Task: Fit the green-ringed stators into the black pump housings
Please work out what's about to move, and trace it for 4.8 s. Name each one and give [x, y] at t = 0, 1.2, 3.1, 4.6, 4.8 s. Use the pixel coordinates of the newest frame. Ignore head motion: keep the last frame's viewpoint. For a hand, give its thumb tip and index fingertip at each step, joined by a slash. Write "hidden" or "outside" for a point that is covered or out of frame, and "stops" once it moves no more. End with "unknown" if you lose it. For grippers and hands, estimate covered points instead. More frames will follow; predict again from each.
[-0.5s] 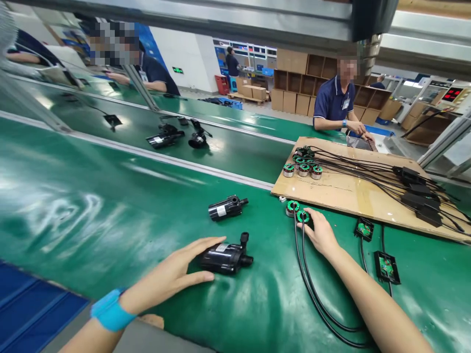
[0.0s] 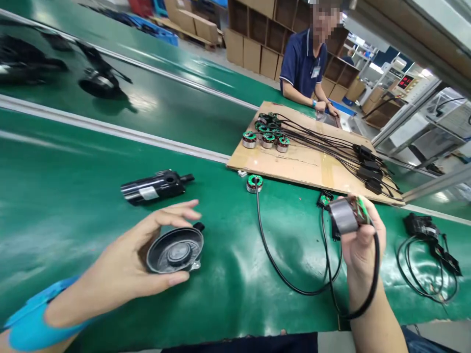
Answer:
black pump housing: hidden [231, 270] [188, 239] [292, 238] [278, 250]
green-ringed stator with cable: [348, 214] [253, 270] [189, 239] [295, 235] [280, 247]
right hand: [363, 228]/[348, 197] [250, 306]/[263, 250] [289, 299]/[290, 300] unknown

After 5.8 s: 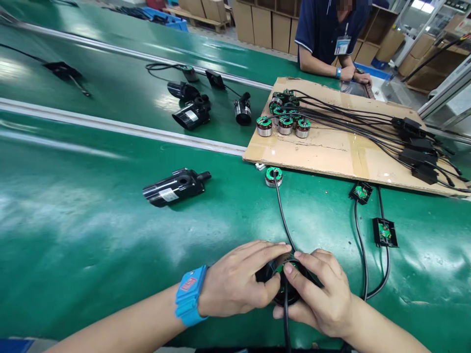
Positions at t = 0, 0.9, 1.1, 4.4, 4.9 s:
black pump housing: [284, 279] [286, 277] [287, 280] [299, 192] [301, 191]
green-ringed stator with cable: [285, 275] [287, 272] [286, 276] [304, 200] hidden
left hand: [271, 272]/[290, 264] [276, 288]/[281, 281] [282, 295]/[290, 265] unknown
right hand: [278, 319]/[287, 273] [296, 311]/[285, 277] [306, 288]/[295, 276] [316, 210]/[311, 191] [269, 188]/[279, 179]

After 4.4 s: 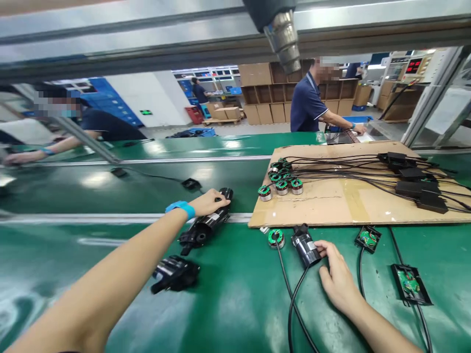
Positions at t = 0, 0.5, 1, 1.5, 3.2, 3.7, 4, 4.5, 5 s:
black pump housing: hidden [213, 334] [204, 346] outside outside outside hidden outside outside
green-ringed stator with cable: [275, 238] [275, 240] [250, 304] outside outside outside outside outside outside
right hand: [327, 268]/[316, 246] [274, 252]/[282, 241] [253, 318]/[256, 281] outside outside outside unknown

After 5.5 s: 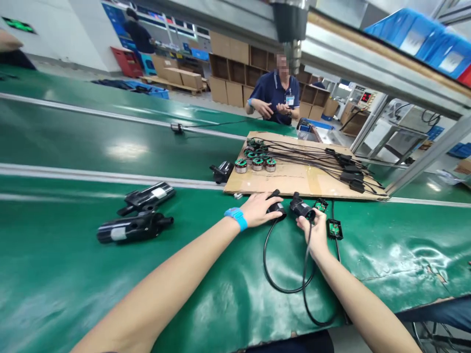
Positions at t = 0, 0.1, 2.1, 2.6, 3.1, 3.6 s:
black pump housing: [222, 172] [222, 172] [217, 171] [220, 168] [216, 170] [234, 206]
green-ringed stator with cable: [241, 166] [241, 166] [241, 166] [241, 166] [241, 166] [276, 225]
left hand: [280, 213]/[281, 200] [276, 218]/[278, 205] [227, 170]/[218, 162] [208, 157]/[199, 157] [227, 167]/[218, 164] [236, 209]/[223, 187]
right hand: [301, 215]/[312, 210] [294, 212]/[304, 205] [335, 208]/[334, 204] [269, 171]/[269, 164] [241, 164]/[242, 162] [278, 214]/[281, 218]

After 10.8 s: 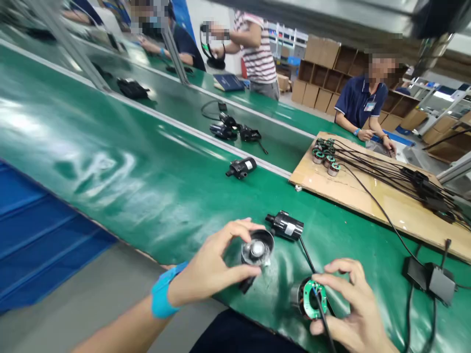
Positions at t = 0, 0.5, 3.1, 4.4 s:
black pump housing: [256, 250] [278, 298] [265, 275] [286, 209]
green-ringed stator with cable: [311, 298] [297, 306] [247, 284] [304, 210]
left hand: [255, 262]/[244, 246] [286, 342]/[295, 268] [186, 226]/[185, 218] [300, 158]/[294, 150]
right hand: [309, 330]/[313, 280] [301, 348]/[303, 285] [243, 305]/[248, 265] [294, 212]/[301, 207]

